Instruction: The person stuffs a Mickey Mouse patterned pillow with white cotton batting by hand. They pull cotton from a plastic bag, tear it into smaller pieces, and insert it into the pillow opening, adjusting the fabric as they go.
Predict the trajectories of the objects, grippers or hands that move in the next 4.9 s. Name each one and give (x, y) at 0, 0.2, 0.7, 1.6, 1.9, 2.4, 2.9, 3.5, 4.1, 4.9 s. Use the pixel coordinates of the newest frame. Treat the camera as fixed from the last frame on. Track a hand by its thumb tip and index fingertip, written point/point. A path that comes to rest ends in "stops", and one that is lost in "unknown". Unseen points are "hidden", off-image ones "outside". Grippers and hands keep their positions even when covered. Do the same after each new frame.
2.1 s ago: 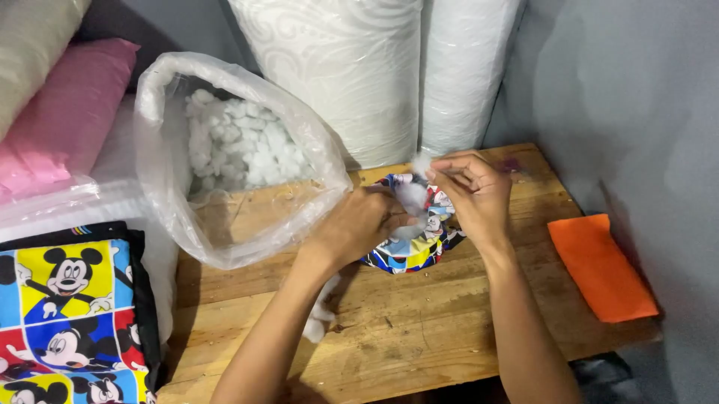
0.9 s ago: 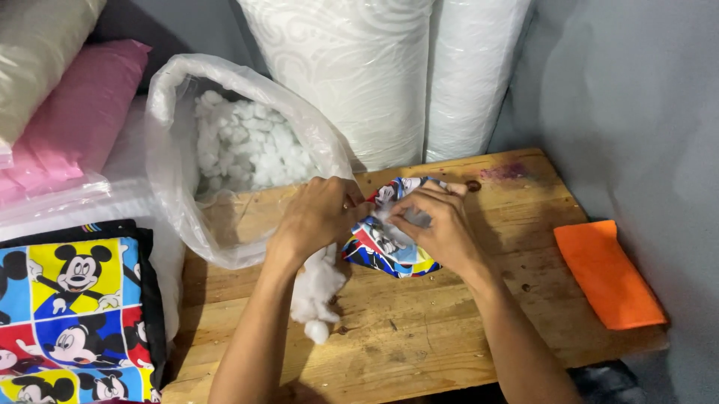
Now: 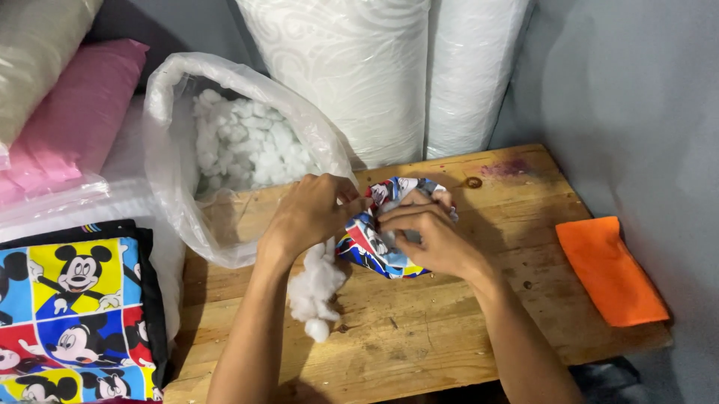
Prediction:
clump of white cotton batting: (316, 288) (316, 288) (312, 298) (314, 294) (314, 294) (313, 294) (314, 288) (311, 286) (299, 273) (300, 272)
small tuft of white cotton: hidden hidden hidden (353, 235) (381, 196) hidden hidden hidden hidden hidden
left hand: (363, 207)/(358, 208) (338, 203)/(340, 207) (339, 282)/(320, 242) (359, 221)/(349, 206) (334, 205)/(329, 197) (331, 263)/(315, 247) (329, 257)/(330, 243) (325, 262)/(333, 238) (313, 246)/(324, 225) (312, 246)/(324, 227)
right hand: (398, 233)/(386, 236) (422, 203)/(403, 206) (461, 176)/(438, 175) (365, 241)/(360, 232) (407, 202)/(403, 199) (414, 199)/(403, 197) (405, 196)/(397, 205) (346, 269)/(330, 260) (421, 209)/(406, 202) (418, 235)/(411, 225)

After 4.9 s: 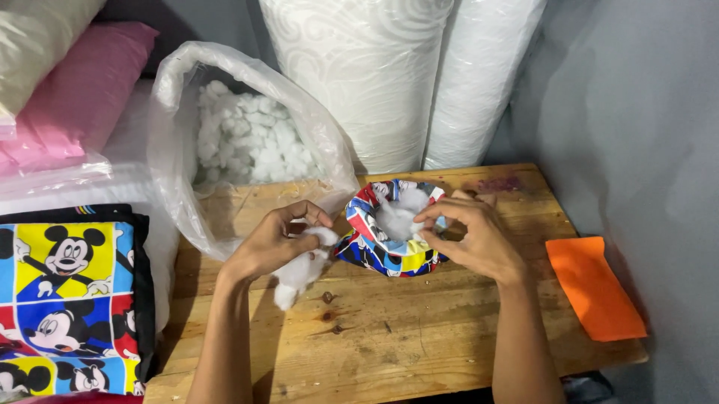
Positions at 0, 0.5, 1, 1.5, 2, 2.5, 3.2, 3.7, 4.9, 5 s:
Mickey Mouse patterned pillow cover: (393, 230) (393, 230) (393, 230) (393, 230) (393, 230) (393, 230) (393, 230) (393, 230) (413, 231) (413, 229)
clump of white cotton batting: (301, 267) (302, 267) (319, 276) (337, 286) stops
small tuft of white cotton: hidden hidden hidden (368, 248) (361, 235) (448, 182) (442, 180) (416, 188) (441, 176) (437, 174)
left hand: (316, 242)/(329, 223) (317, 242)/(328, 224) (351, 254)/(348, 231) (349, 254)/(348, 238) (372, 273)/(372, 209) (352, 215)/(345, 201) (413, 175)/(417, 161) (427, 200)/(435, 174) (411, 212)/(411, 204) (396, 215)/(396, 211)
right hand: (423, 237)/(417, 227) (424, 204)/(427, 230) (351, 259)/(340, 236) (366, 249)/(358, 236) (371, 237)/(368, 232) (455, 191)/(458, 178) (448, 189)/(462, 175) (427, 196)/(431, 182) (444, 183)/(455, 172) (440, 181)/(449, 175)

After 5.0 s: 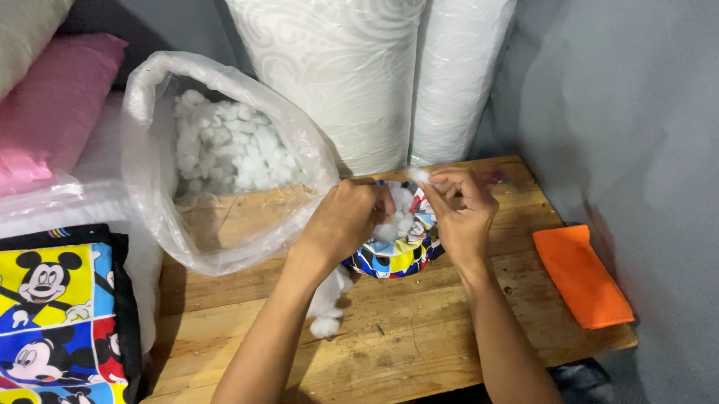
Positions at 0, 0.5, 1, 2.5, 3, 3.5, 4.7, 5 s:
Mickey Mouse patterned pillow cover: (398, 236) (385, 241) (373, 237) (379, 234) (394, 228) (400, 234) (383, 246) (383, 246)
clump of white cotton batting: (329, 301) (329, 301) (329, 301) (329, 301) (329, 301) (329, 301) (322, 277) (303, 268)
small tuft of white cotton: (419, 176) (381, 214) hidden hidden hidden hidden hidden hidden
left hand: (382, 220)/(381, 215) (381, 225)/(366, 202) (346, 196)/(336, 211) (364, 208)/(365, 177) (396, 232)/(397, 232) (389, 206)/(395, 203) (318, 288)/(325, 247) (304, 281)/(307, 240)
right hand: (423, 183)/(432, 177) (393, 206)/(383, 208) (386, 218)/(372, 209) (397, 213)/(403, 194) (421, 186)/(420, 193) (420, 182)/(423, 190) (327, 286)/(305, 257) (313, 321)/(330, 260)

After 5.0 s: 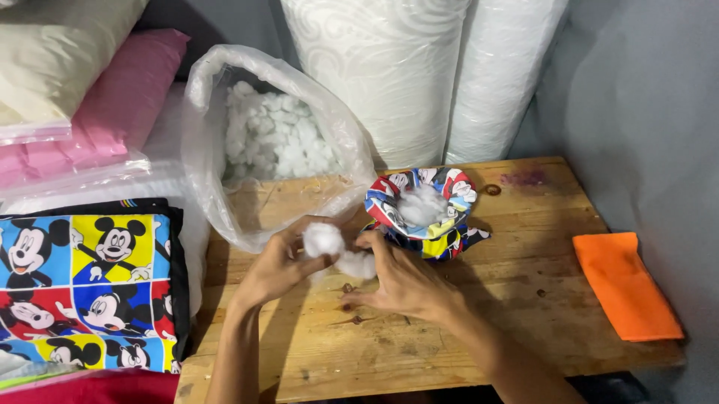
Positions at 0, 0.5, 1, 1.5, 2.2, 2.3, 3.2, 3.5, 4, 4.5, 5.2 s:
clump of white cotton batting: (334, 247) (328, 278) (302, 263) (307, 216) (359, 199) (356, 205) (350, 299) stops
small tuft of white cotton: hidden hidden hidden (429, 198) (424, 201) (424, 201) (436, 190) (425, 195) (443, 177) (436, 182) (445, 178)
left hand: (334, 261)/(339, 223) (344, 302)/(341, 256) (316, 273)/(319, 254) (336, 226)/(335, 211) (378, 192)/(376, 179) (377, 210)/(377, 194) (382, 296)/(365, 244) (413, 219)/(397, 196) (445, 180)/(441, 169) (432, 171)/(431, 169) (433, 171)/(440, 163)
right hand: (340, 298)/(359, 243) (345, 291)/(343, 268) (334, 286)/(340, 239) (438, 201)/(448, 190) (430, 206)/(431, 191) (434, 210)/(429, 191) (447, 188)/(449, 192) (438, 190)/(438, 200) (442, 188)/(458, 157) (455, 180)/(458, 169) (457, 181)/(459, 170)

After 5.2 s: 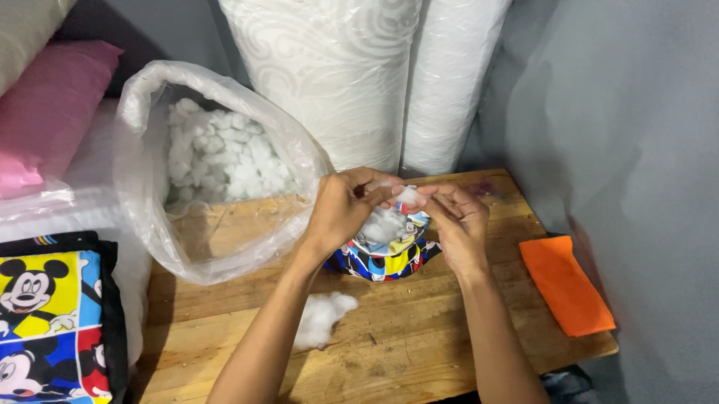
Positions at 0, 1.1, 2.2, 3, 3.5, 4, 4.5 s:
left hand: (397, 190)/(403, 182) (399, 192)/(404, 188) (305, 149)/(308, 154) (364, 192)/(369, 181) (384, 217)/(388, 210) (402, 218)/(402, 215) (389, 222)/(394, 215)
right hand: (420, 198)/(420, 187) (420, 199)/(419, 189) (430, 196)/(432, 192) (419, 217)/(397, 209) (419, 219)/(395, 207) (449, 202)/(428, 189) (448, 200)/(427, 189)

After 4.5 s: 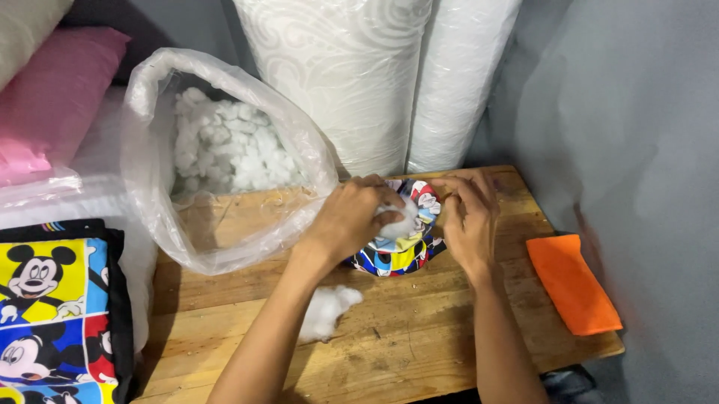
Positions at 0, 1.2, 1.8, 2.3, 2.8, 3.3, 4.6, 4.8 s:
Mickey Mouse patterned pillow cover: (395, 232) (380, 220) stops
clump of white cotton batting: (326, 311) (340, 269) (328, 221) (321, 192) (356, 188) (340, 156) (362, 167) (365, 167)
small tuft of white cotton: hidden hidden (368, 334) (393, 272) hidden hidden hidden hidden
left hand: (396, 217)/(401, 209) (363, 285)/(369, 218) (338, 225)/(362, 216) (331, 156)/(335, 186) (388, 194)/(374, 190) (348, 148)/(346, 165) (374, 176)/(369, 167) (374, 176)/(365, 170)
right hand: (456, 196)/(435, 184) (343, 273)/(348, 243) (373, 327)/(375, 306) (409, 279)/(399, 272) (379, 196)/(374, 176) (408, 200)/(401, 178) (395, 167)/(391, 158) (384, 205)/(370, 149)

